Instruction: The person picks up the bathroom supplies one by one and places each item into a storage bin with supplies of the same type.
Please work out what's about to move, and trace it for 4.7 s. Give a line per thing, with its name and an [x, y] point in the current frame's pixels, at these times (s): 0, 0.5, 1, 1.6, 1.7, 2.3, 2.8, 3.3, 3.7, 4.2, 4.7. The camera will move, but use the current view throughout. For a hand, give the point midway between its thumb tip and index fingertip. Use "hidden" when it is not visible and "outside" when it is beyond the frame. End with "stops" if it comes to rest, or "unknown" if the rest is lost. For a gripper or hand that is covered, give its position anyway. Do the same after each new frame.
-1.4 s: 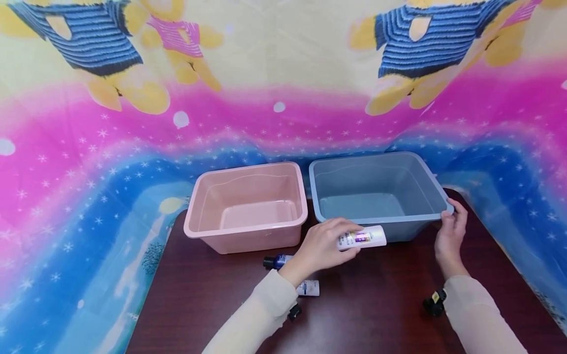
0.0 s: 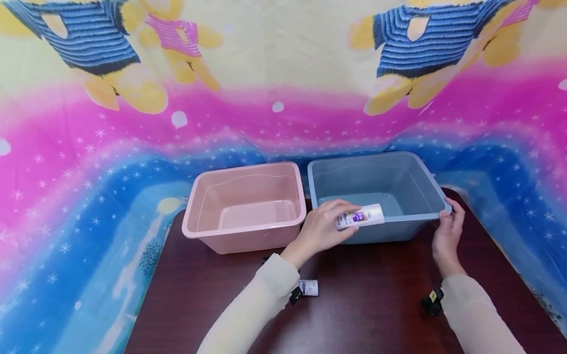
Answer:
white bottle with gold cap: [357, 217] [358, 213] [359, 205] [359, 203] [359, 202] [357, 198] [355, 197] [352, 195] stops
left hand: [363, 219] [364, 214] [366, 207] [365, 204] [365, 203] [362, 200] [360, 198] [358, 197] stops

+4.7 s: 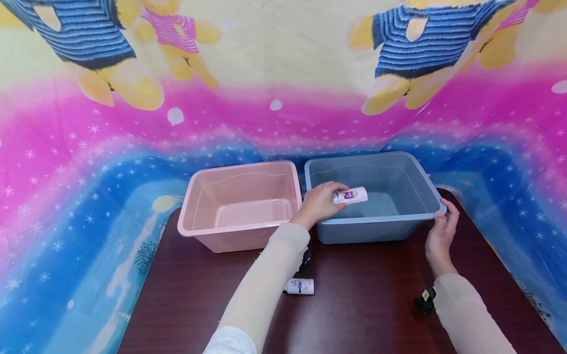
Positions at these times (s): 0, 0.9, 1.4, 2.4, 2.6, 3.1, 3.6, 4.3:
white bottle with gold cap: [347, 197] [335, 200] stops
left hand: [352, 198] [352, 197] [358, 200] [359, 226] [356, 230] [340, 241] [342, 259] [326, 276]

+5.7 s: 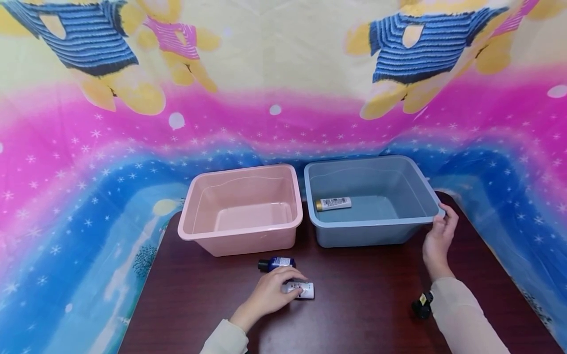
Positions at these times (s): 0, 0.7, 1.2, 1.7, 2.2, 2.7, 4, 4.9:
left hand: [308, 286] [304, 286] [301, 286] [291, 286] [282, 285] [271, 287] [258, 293] [247, 288]
right hand: [445, 207] [445, 207] [445, 207] [444, 208] [445, 209] [449, 209] [449, 237] [428, 246]

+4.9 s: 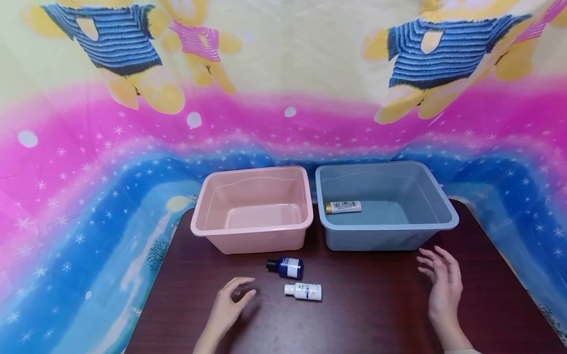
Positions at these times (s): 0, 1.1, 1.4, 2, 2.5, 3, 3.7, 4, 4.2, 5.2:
left hand: [257, 286] [241, 285] [235, 285] [229, 285] [228, 286] [232, 287] [239, 289] [239, 290] [239, 290] [247, 289]
right hand: [441, 253] [391, 258] [383, 258] [366, 256] [348, 253] [333, 247] [320, 233] [319, 228] [317, 221] [308, 212]

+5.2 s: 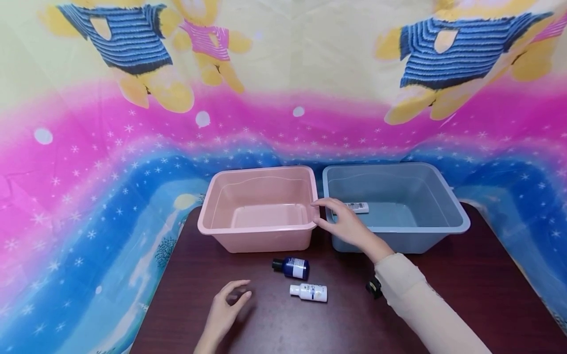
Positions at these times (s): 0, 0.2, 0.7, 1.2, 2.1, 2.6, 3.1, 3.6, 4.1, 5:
left hand: [252, 288] [257, 288] [266, 287] [276, 289] [294, 291] [300, 294] [306, 291] [314, 293] [318, 295] [320, 298]

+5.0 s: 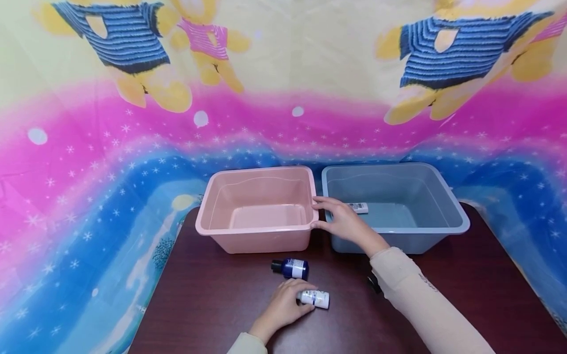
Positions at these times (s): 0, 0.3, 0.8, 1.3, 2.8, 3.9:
small white bottle with white cap: [311, 298] [308, 296] [305, 296] [296, 289] [276, 257] [268, 233]
left hand: [319, 299] [317, 298] [312, 298] [302, 290] [282, 256] [273, 232]

